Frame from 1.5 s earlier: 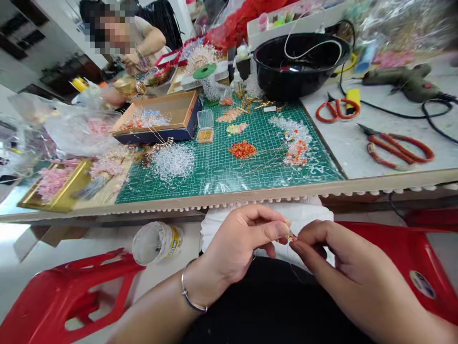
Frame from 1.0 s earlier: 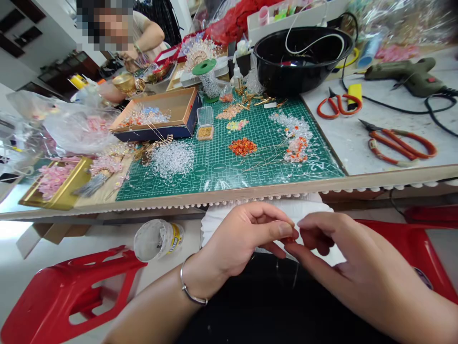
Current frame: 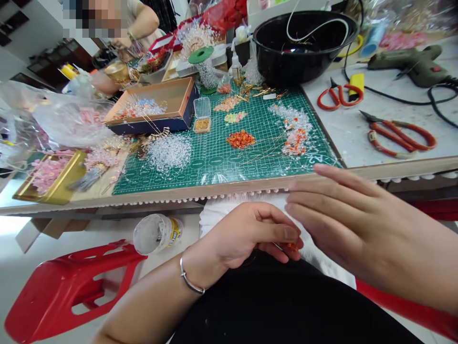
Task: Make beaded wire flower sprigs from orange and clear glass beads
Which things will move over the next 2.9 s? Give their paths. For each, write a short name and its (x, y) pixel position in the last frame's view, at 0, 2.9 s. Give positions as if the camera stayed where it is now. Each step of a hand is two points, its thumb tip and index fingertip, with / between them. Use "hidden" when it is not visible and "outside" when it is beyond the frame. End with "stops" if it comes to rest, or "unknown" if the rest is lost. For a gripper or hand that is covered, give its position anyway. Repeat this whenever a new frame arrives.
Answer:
left hand: (309, 235)/(299, 237) (282, 86)/(281, 93)
right hand: (320, 234)/(293, 229) (334, 190)/(334, 205)

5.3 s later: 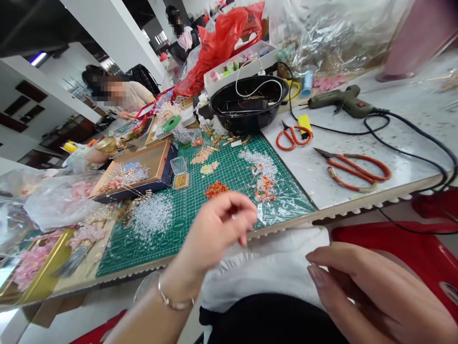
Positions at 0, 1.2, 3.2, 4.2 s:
orange and clear beaded wire sprig: hidden (296, 321) hidden outside
left hand: (242, 179)/(242, 181) (275, 323)/(264, 314) (207, 212)/(210, 211) outside/(257, 325)

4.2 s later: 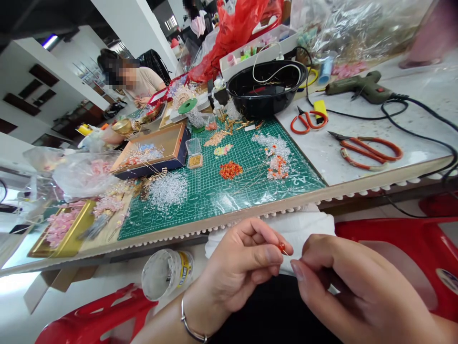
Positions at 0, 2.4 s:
orange and clear beaded wire sprig: (288, 252) (282, 268)
left hand: (291, 256)/(272, 245) (268, 253)/(264, 254)

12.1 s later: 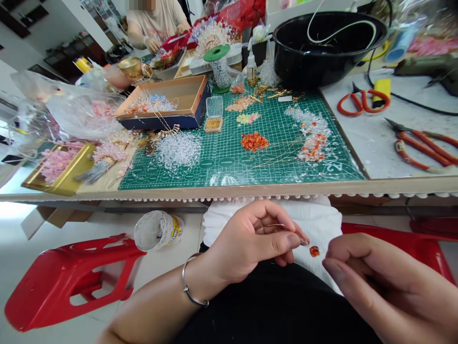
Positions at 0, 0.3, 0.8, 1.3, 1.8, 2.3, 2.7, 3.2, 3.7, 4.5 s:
orange and clear beaded wire sprig: (311, 248) (312, 250) (318, 249) (320, 255) (317, 256) (317, 253) (306, 243) (303, 244) (297, 238) (297, 254)
left hand: (306, 239)/(289, 231) (312, 247)/(294, 238) (310, 239)/(298, 231) (314, 247)/(297, 233) (307, 247)/(294, 234) (312, 260)/(295, 236) (313, 238)/(287, 223) (315, 239)/(289, 224) (307, 226)/(285, 218) (321, 252)/(292, 228)
right hand: (325, 266)/(324, 275) (318, 262)/(319, 267) (327, 265)/(325, 264) (331, 270)/(334, 279) (330, 273)/(335, 290) (324, 261)/(322, 262) (307, 246)/(314, 269) (301, 242)/(313, 256) (308, 245)/(314, 207) (310, 240)/(312, 258)

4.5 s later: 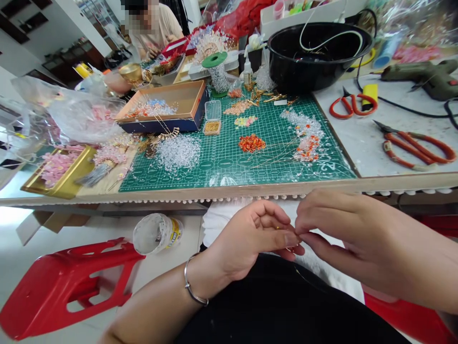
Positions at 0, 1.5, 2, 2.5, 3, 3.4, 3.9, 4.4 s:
orange and clear beaded wire sprig: (292, 247) (293, 246) (297, 236) (285, 226) (289, 237) (293, 243) (293, 244) (288, 217)
left hand: (312, 242)/(287, 223) (311, 240)/(291, 227) (304, 231)/(288, 224) (293, 216)/(279, 211) (301, 225)/(283, 220) (307, 232)/(287, 226) (307, 234)/(287, 228) (288, 209)/(275, 210)
right hand: (303, 233)/(306, 250) (333, 249)/(308, 231) (327, 246)/(308, 238) (283, 235)/(290, 263) (313, 226)/(303, 227) (298, 215)/(300, 220) (289, 204)/(315, 224) (336, 220)/(336, 198)

